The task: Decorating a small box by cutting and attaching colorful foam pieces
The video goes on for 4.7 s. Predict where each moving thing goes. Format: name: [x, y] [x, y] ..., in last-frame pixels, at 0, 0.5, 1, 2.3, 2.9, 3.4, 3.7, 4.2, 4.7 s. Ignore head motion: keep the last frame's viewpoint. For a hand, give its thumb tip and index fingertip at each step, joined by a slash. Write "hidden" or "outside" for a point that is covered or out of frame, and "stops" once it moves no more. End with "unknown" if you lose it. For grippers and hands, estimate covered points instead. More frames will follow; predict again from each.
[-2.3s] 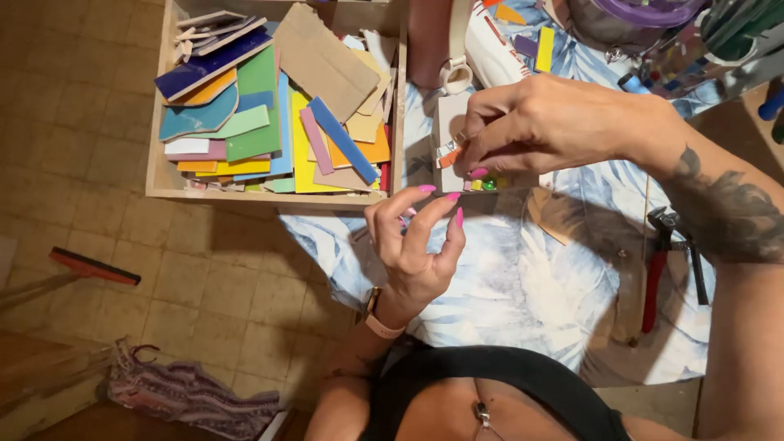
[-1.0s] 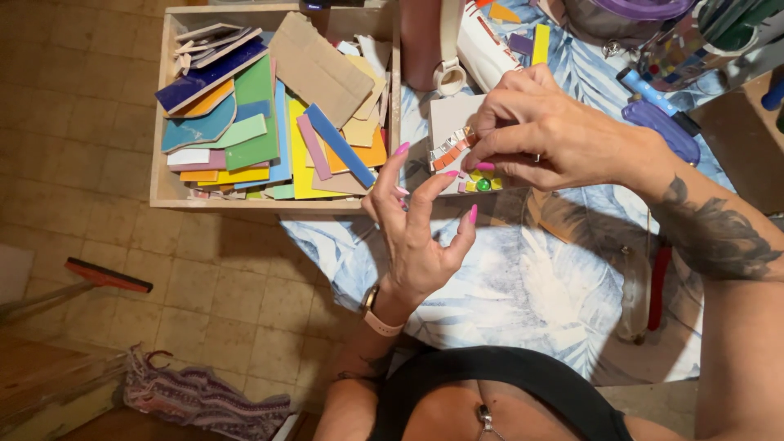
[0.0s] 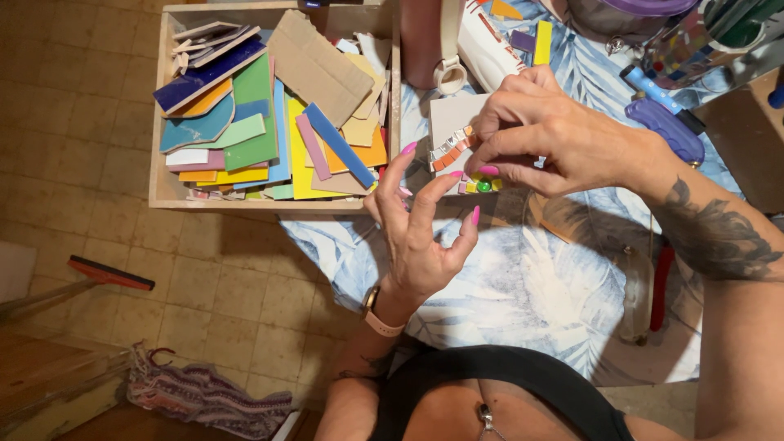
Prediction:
left hand: [469, 209]/[457, 176] [471, 210]/[459, 174] [472, 212]/[459, 177] [460, 215]/[442, 180] [462, 214]/[445, 181] [461, 215]/[443, 182] [459, 215]/[442, 182] [430, 238]/[405, 212] [549, 289]/[555, 274]
right hand: [484, 170]/[470, 173] [487, 172]/[470, 175] [486, 173]/[470, 177] [505, 186]/[514, 175] [504, 187]/[513, 174] [503, 185]/[511, 174] [503, 186]/[510, 173] [623, 174]/[644, 151] [686, 272]/[703, 264]

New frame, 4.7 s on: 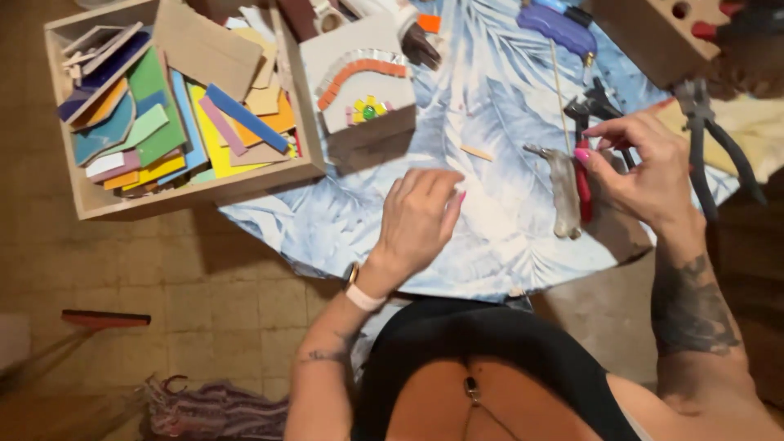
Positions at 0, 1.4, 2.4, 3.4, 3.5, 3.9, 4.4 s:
red-handled tile nippers: [588, 137] [679, 110] [643, 124] [541, 108] [531, 111] stops
thin pink strip: hidden [455, 159] hidden [446, 165] [444, 161] [436, 156] [431, 163]
left hand: [459, 196]/[460, 180] [447, 172]/[459, 164] [464, 174]/[465, 193] [441, 171]/[448, 158] [433, 167]/[441, 144] [423, 163]/[429, 150] [426, 166]/[423, 155]
right hand: [579, 147]/[590, 135] [698, 137]/[694, 152] [622, 147]/[656, 125] [532, 121]/[556, 127] [530, 123]/[529, 117] [537, 125]/[529, 115] [536, 135]/[531, 115]

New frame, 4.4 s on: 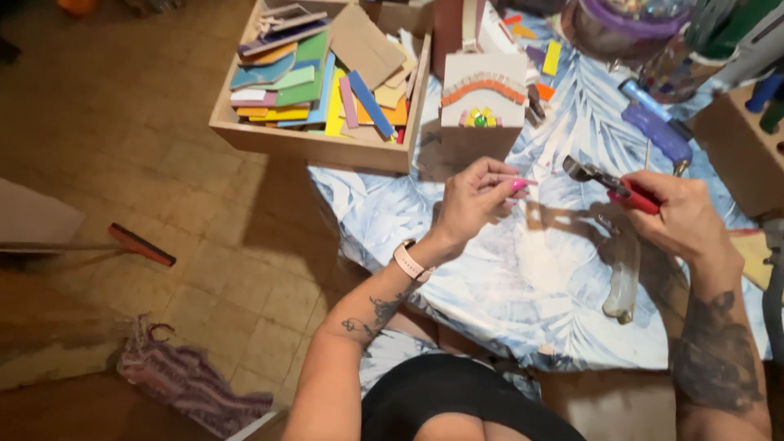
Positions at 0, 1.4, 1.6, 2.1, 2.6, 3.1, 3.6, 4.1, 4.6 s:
red-handled tile nippers: [616, 186] [627, 180] [626, 170] [689, 155] [577, 199] [572, 205] [573, 208] [571, 207] [565, 205]
thin pink strip: [524, 183] [524, 184] [543, 216] [617, 180] [524, 198] [521, 199] [522, 202] [521, 202] [516, 199]
left hand: [519, 182]/[518, 174] [519, 186]/[518, 178] [542, 218]/[543, 221] [608, 180]/[613, 186] [517, 196]/[513, 191] [514, 195]/[512, 191] [516, 197]/[514, 194] [515, 198]/[511, 194] [507, 197]/[506, 191]
right hand: [621, 208]/[621, 190] [639, 200]/[644, 173] [631, 187]/[643, 172] [675, 164]/[674, 170] [596, 216]/[594, 205] [587, 221]/[586, 198] [589, 222]/[582, 201] [590, 220]/[581, 202] [583, 220]/[581, 209]

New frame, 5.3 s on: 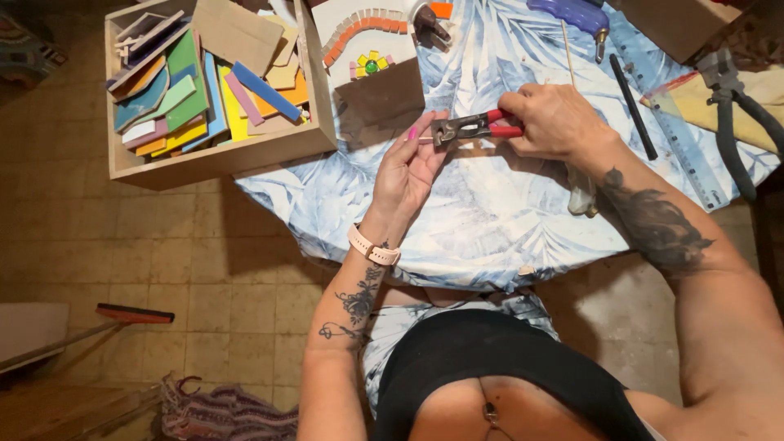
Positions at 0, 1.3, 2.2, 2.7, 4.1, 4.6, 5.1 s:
red-handled tile nippers: [483, 126] [500, 119] [500, 120] [498, 115] [499, 113] [494, 116] [491, 119]
thin pink strip: [426, 140] [439, 132] [441, 130] [437, 125] stops
left hand: [418, 136]/[431, 115] [429, 126]/[444, 100] [434, 126]/[451, 99] [427, 127]/[445, 100] [424, 129]/[436, 107] [426, 128]/[434, 100] [429, 128]/[437, 99]
right hand: [505, 133]/[512, 115] [521, 129]/[511, 119] [516, 132]/[504, 114] [516, 123]/[519, 112] [516, 122]/[513, 111] [512, 126]/[509, 111] [515, 129]/[507, 112]

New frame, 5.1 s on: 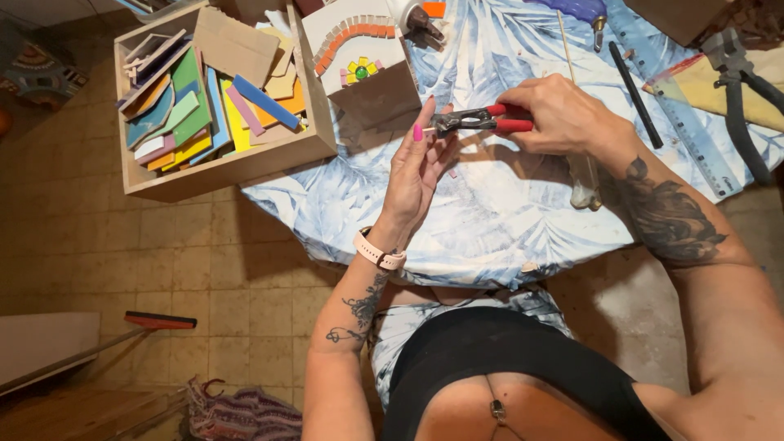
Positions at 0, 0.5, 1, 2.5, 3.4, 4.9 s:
left hand: [422, 132]/[430, 102] [423, 132]/[431, 102] [421, 133]/[423, 105] [420, 139]/[421, 145] [417, 137]/[423, 142] [417, 135]/[414, 139]

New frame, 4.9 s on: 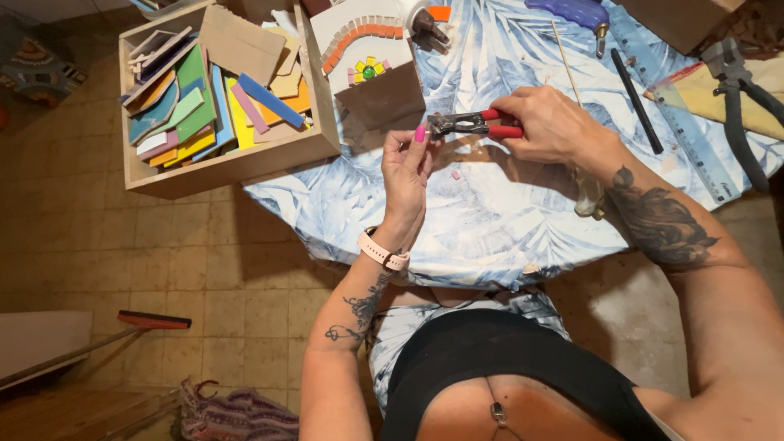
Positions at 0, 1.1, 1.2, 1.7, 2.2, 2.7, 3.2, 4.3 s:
red-handled tile nippers: [481, 124] [481, 130] [478, 132] [478, 135] [543, 47] [563, 37] stops
thin pink strip: [428, 132] [430, 146] [429, 147] [424, 150] [412, 143] [392, 157] [369, 183] [413, 163]
left hand: [421, 135]/[417, 140] [413, 130]/[443, 120] [411, 133]/[442, 124] [416, 135]/[440, 126] [405, 128]/[430, 117] [377, 147]/[405, 131] [356, 177]/[383, 155] [402, 156]/[430, 145]
right hand: [501, 133]/[492, 114] [507, 143]/[505, 117] [504, 144]/[506, 118] [492, 133]/[511, 119] [539, 66]/[561, 38] [535, 60]/[572, 13] [470, 140]/[470, 133] [557, 150]/[591, 143]

